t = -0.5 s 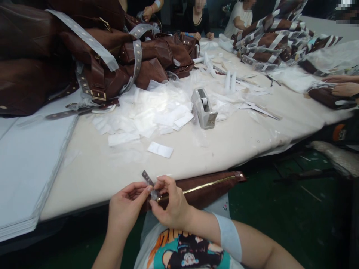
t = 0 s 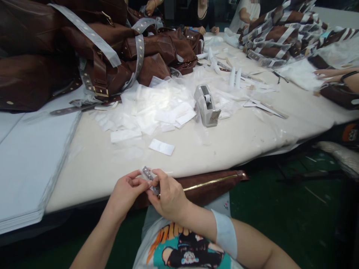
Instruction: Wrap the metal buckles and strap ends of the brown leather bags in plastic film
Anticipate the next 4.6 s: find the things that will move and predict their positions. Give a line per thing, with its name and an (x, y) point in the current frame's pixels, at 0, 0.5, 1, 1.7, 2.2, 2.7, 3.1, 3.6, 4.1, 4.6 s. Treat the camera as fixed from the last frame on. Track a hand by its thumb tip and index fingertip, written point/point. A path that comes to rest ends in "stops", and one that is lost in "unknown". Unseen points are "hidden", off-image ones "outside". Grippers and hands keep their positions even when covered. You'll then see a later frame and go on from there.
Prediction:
brown leather bag with gold zipper: (196, 189) (194, 188) (196, 188) (198, 186) (197, 188) (192, 192) (190, 194) (197, 186) (193, 188) (194, 188)
left hand: (155, 185)/(149, 175) (150, 184)/(148, 179) (155, 189)/(154, 182) (156, 186)/(153, 183) (157, 185)/(153, 182) (157, 183)/(152, 182) (156, 183)/(153, 182) (153, 184)/(149, 185) (153, 184)/(150, 184) (155, 188)/(152, 186)
right hand: (149, 190)/(150, 170) (154, 186)/(163, 168) (156, 187)/(165, 169) (156, 193)/(160, 178) (157, 186)/(165, 174) (168, 177)/(170, 176) (161, 189)/(163, 189) (153, 187)/(161, 187) (151, 189)/(158, 193) (152, 186)/(158, 193)

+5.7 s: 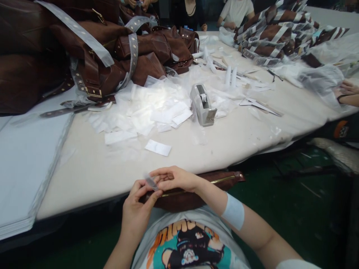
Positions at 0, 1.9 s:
brown leather bag with gold zipper: (191, 194) (199, 200)
clear plastic sleeve for zipper tab: (151, 182) (172, 179)
left hand: (160, 189)/(158, 191) (91, 151)/(92, 149)
right hand: (159, 185)/(147, 179) (133, 227)/(144, 196)

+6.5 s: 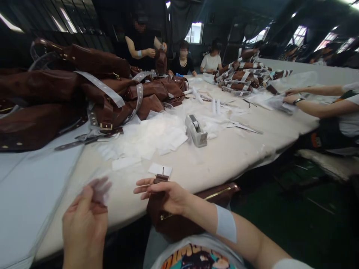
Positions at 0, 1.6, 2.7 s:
small piece of clear plastic film: (98, 190) (40, 230) hidden
left hand: (95, 182)/(98, 181) (65, 216)/(46, 215) unknown
right hand: (152, 185)/(141, 181) (90, 226)/(103, 213) (85, 233)/(106, 198)

